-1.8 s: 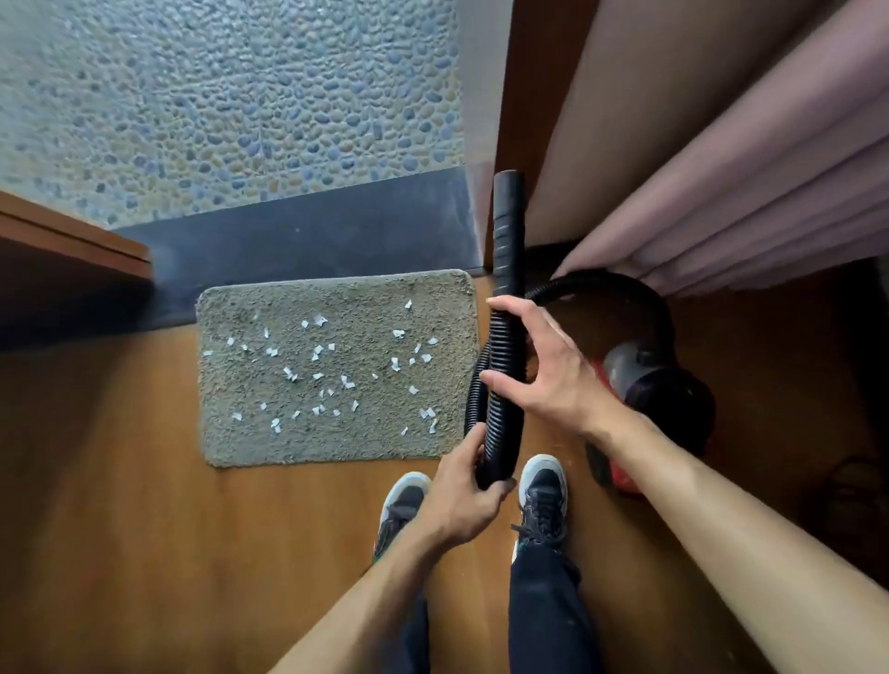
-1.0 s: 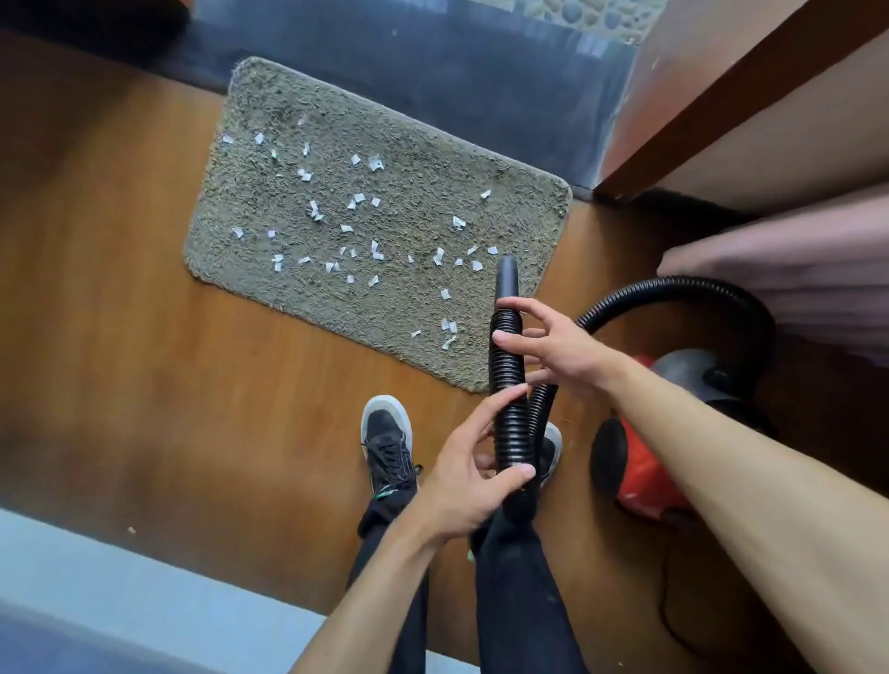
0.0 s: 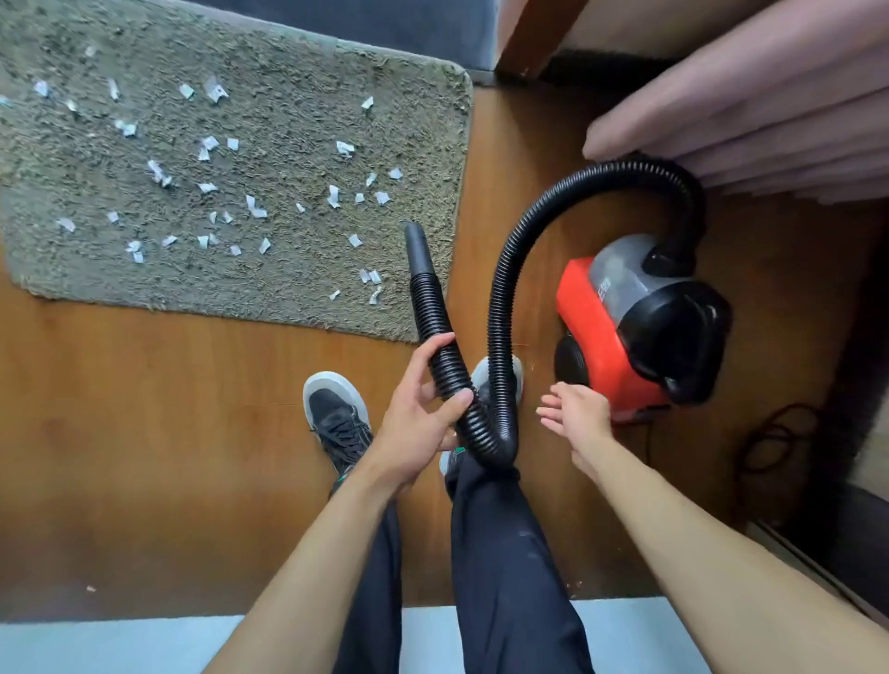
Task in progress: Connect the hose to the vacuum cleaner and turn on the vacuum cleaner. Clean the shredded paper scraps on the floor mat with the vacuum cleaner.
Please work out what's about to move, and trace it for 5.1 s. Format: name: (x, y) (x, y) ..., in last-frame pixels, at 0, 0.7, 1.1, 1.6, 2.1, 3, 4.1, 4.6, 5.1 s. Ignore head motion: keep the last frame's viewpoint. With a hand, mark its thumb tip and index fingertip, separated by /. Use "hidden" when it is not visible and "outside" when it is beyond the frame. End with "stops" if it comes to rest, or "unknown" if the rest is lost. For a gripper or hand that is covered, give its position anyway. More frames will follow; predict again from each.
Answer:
black ribbed vacuum hose: (453, 382) (502, 382) (508, 390) (479, 393) (441, 407) (394, 432) (384, 418) (362, 424) (392, 409)
left hand: (472, 393)/(461, 335) (520, 395)/(511, 341) (527, 404)/(518, 351) (502, 414)/(497, 356) (457, 431)/(447, 375) (405, 453)/(393, 405) (392, 437)/(380, 390) (370, 442)/(353, 395) (397, 428)/(389, 381)
right hand: (556, 389)/(547, 392) (626, 382)/(665, 408) (619, 384)/(659, 411) (469, 307)/(474, 261) (409, 335)/(401, 300) (362, 376)/(359, 344) (353, 362)/(354, 330) (323, 373)/(318, 343) (362, 352)/(362, 321)

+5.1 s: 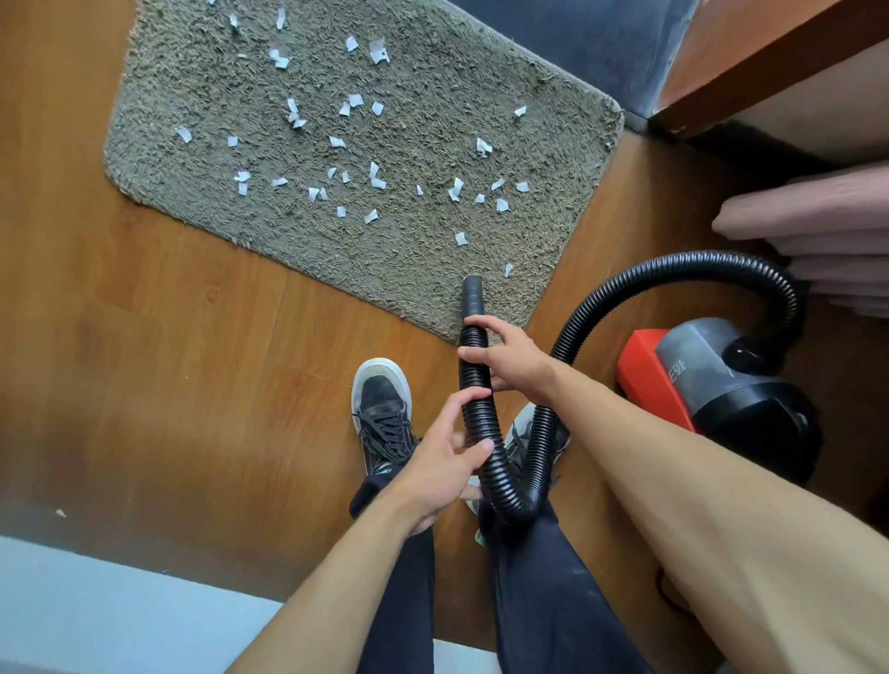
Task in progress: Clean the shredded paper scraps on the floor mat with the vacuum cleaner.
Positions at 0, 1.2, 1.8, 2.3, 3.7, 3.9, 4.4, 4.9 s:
black ribbed vacuum hose: (482, 421) (480, 418) (446, 388) (440, 363) (487, 333) (490, 327) (500, 310) (513, 292)
left hand: (493, 443)/(497, 392) (490, 440)/(499, 389) (452, 409)/(463, 358) (444, 379)/(455, 332) (495, 345)/(516, 296) (497, 341)/(520, 291) (508, 320)/(532, 272) (524, 309)/(545, 258)
right hand: (460, 352)/(463, 320) (464, 347)/(467, 316) (435, 317)/(442, 288) (430, 295)/(436, 269) (485, 265)/(490, 236) (487, 256)/(492, 227) (500, 240)/(507, 214) (504, 224)/(502, 193)

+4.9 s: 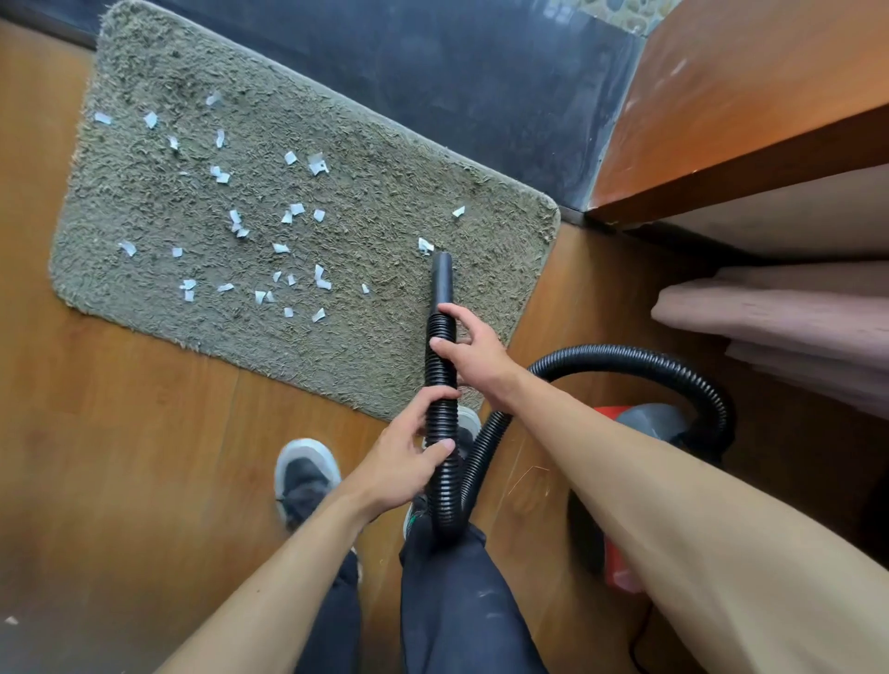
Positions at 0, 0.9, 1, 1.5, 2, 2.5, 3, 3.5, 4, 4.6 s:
black ribbed vacuum hose: (442, 420) (389, 410) (388, 409) (408, 400) (418, 369) (389, 350) (398, 354) (395, 356) (411, 356) (403, 352)
left hand: (450, 441)/(466, 397) (391, 432)/(404, 385) (391, 430)/(404, 383) (411, 419)/(428, 372) (421, 383)/(438, 339) (388, 364)/(406, 319) (394, 367)/(415, 323) (393, 371)/(412, 327) (411, 371)/(432, 328) (404, 366)/(422, 322)
right hand: (434, 345)/(434, 310) (382, 337)/(390, 301) (383, 335)/(391, 300) (409, 324)/(417, 290) (423, 297)/(430, 265) (396, 276)/(405, 246) (408, 283)/(418, 255) (401, 284)/(409, 253) (419, 284)/(428, 255) (406, 277)/(413, 245)

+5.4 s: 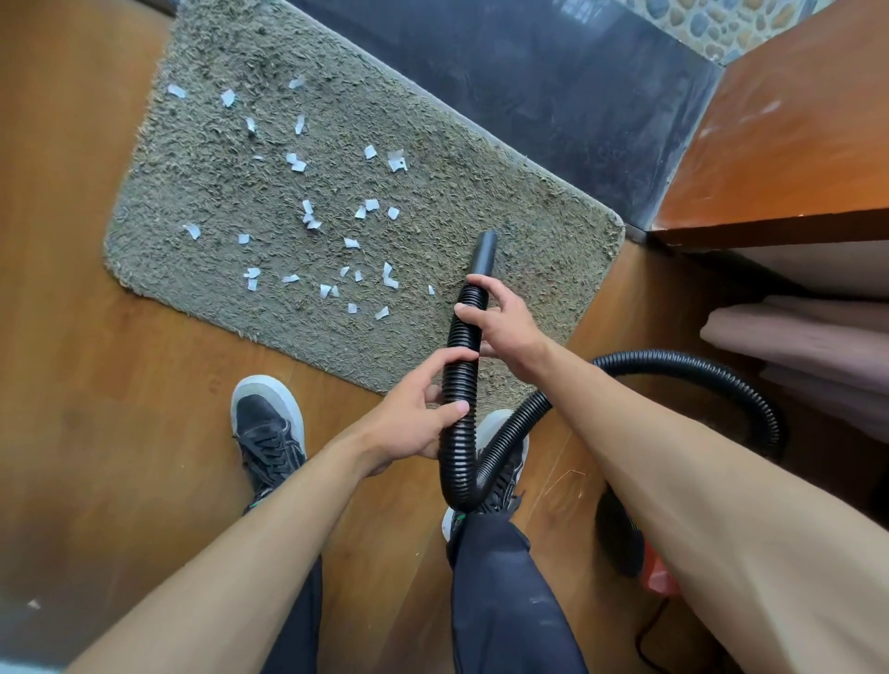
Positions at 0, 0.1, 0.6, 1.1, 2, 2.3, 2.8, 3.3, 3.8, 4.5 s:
black ribbed vacuum hose: (460, 384) (447, 400) (387, 445) (356, 444) (339, 472) (321, 470) (298, 464) (274, 455) (306, 448) (298, 429)
left hand: (465, 404)/(482, 357) (449, 422)/(465, 373) (386, 468)/(400, 415) (356, 467)/(365, 413) (334, 501)/(350, 441) (318, 500)/(329, 441) (290, 495)/(299, 433) (264, 487)/(273, 428) (298, 474)/(309, 418) (287, 458)/(301, 401)
right hand: (456, 309)/(463, 279) (439, 325)/(445, 294) (383, 364)/(391, 331) (348, 364)/(356, 331) (345, 392)/(356, 362) (324, 389)/(334, 356) (290, 384)/(299, 350) (263, 378)/(272, 342) (305, 367)/(314, 332) (295, 349)/(304, 316)

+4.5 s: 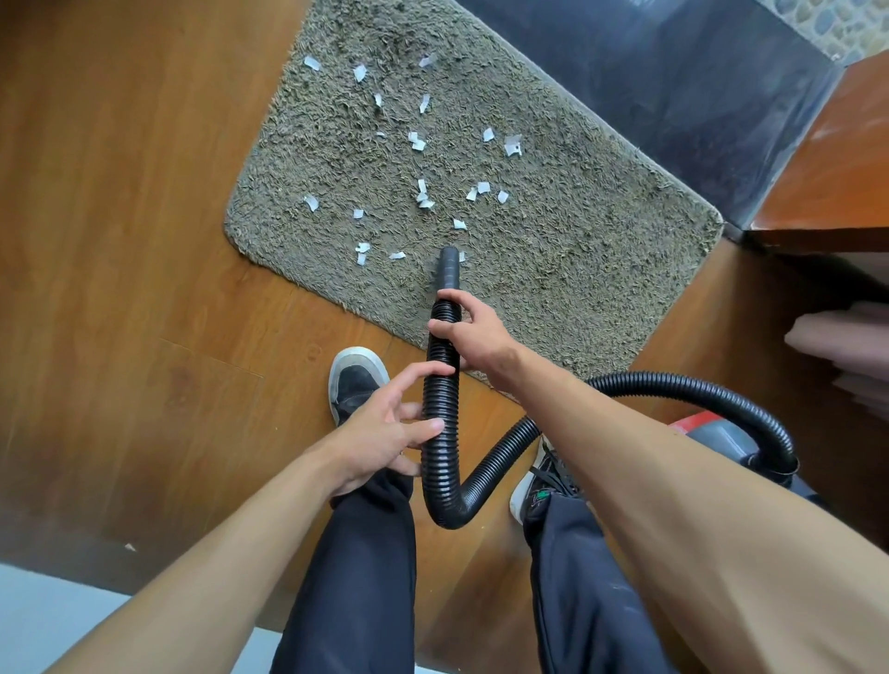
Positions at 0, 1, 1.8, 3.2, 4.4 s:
black ribbed vacuum hose: (440, 399) (424, 397) (450, 347) (483, 344) (498, 332)
left hand: (444, 424)/(456, 373) (426, 421)/(439, 368) (457, 371)/(471, 316) (492, 367)/(513, 311) (508, 352)/(530, 299)
right hand: (431, 323)/(435, 293) (413, 320)/(418, 289) (444, 269)/(449, 238) (480, 268)/(485, 236) (499, 254)/(506, 221)

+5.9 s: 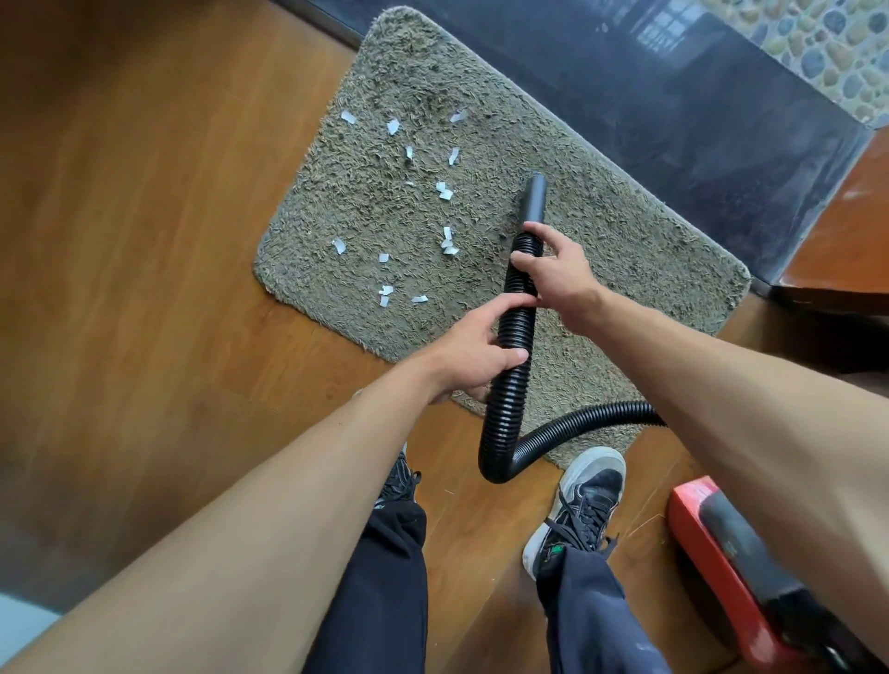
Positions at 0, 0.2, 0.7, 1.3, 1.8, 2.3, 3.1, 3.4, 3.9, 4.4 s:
black ribbed vacuum hose: (515, 331) (500, 343) (462, 401) (432, 393) (419, 386) (438, 376) (443, 369) (446, 370) (409, 426) (382, 433)
left hand: (521, 354)/(542, 303) (505, 367)/(523, 313) (466, 427)/(479, 369) (430, 423)/(443, 361) (410, 419)/(429, 352) (437, 405)/(455, 340) (450, 397)/(465, 329) (449, 400)/(469, 330) (405, 454)/(426, 392) (378, 462)/(397, 400)
right hand: (513, 259)/(521, 226) (498, 270)/(504, 236) (451, 325)/(456, 291) (419, 316)/(425, 283) (409, 309)/(416, 275) (431, 299)/(435, 266) (432, 294)/(433, 263) (444, 295)/(449, 263) (412, 351)/(420, 320) (378, 359)/(385, 329)

